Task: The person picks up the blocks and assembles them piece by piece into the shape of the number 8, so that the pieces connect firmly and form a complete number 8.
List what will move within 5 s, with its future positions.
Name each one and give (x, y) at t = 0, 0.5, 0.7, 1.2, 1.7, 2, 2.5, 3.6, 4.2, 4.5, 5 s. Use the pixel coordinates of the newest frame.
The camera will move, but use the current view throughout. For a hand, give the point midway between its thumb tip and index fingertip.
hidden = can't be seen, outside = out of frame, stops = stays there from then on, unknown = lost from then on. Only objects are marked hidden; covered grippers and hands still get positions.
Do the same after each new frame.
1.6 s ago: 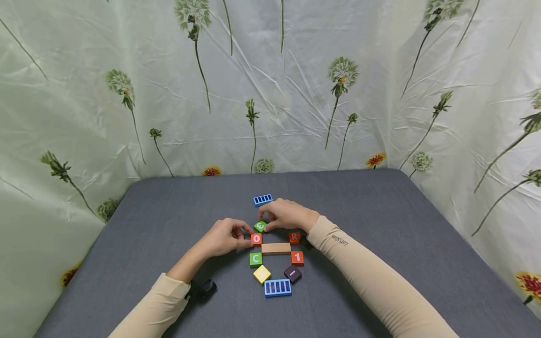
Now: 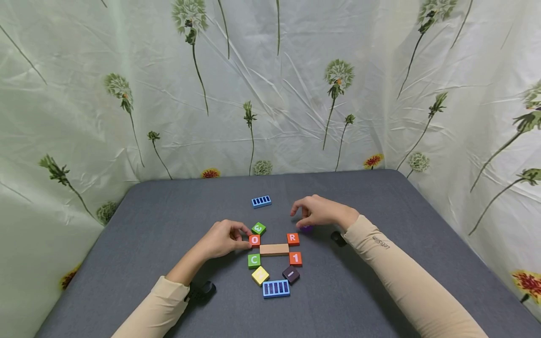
purple number block: (306, 229) (305, 226) (305, 227) (305, 225) (302, 223) (294, 221) (285, 225) stops
right hand: (292, 224) (303, 227) (304, 228) (303, 227) (301, 223) (292, 221) (283, 226) stops

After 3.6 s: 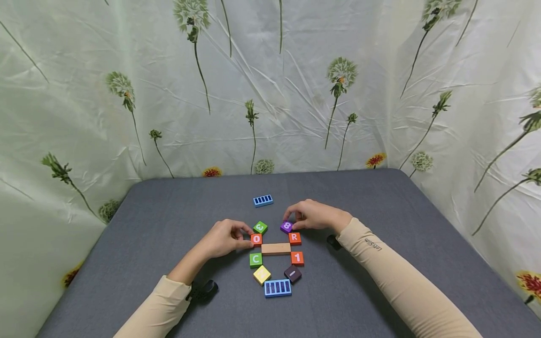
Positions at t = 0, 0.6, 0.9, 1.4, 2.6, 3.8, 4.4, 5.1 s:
right hand: (285, 227) (285, 227) (286, 226) (287, 227) (277, 208) (267, 204) (269, 204) (273, 205)

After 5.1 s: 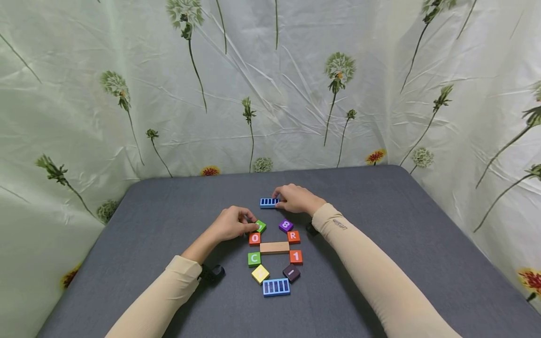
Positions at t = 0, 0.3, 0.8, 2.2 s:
blue slotted rectangular block: (270, 203) (269, 205) (270, 214) hidden
right hand: (271, 204) (271, 206) (272, 215) unknown

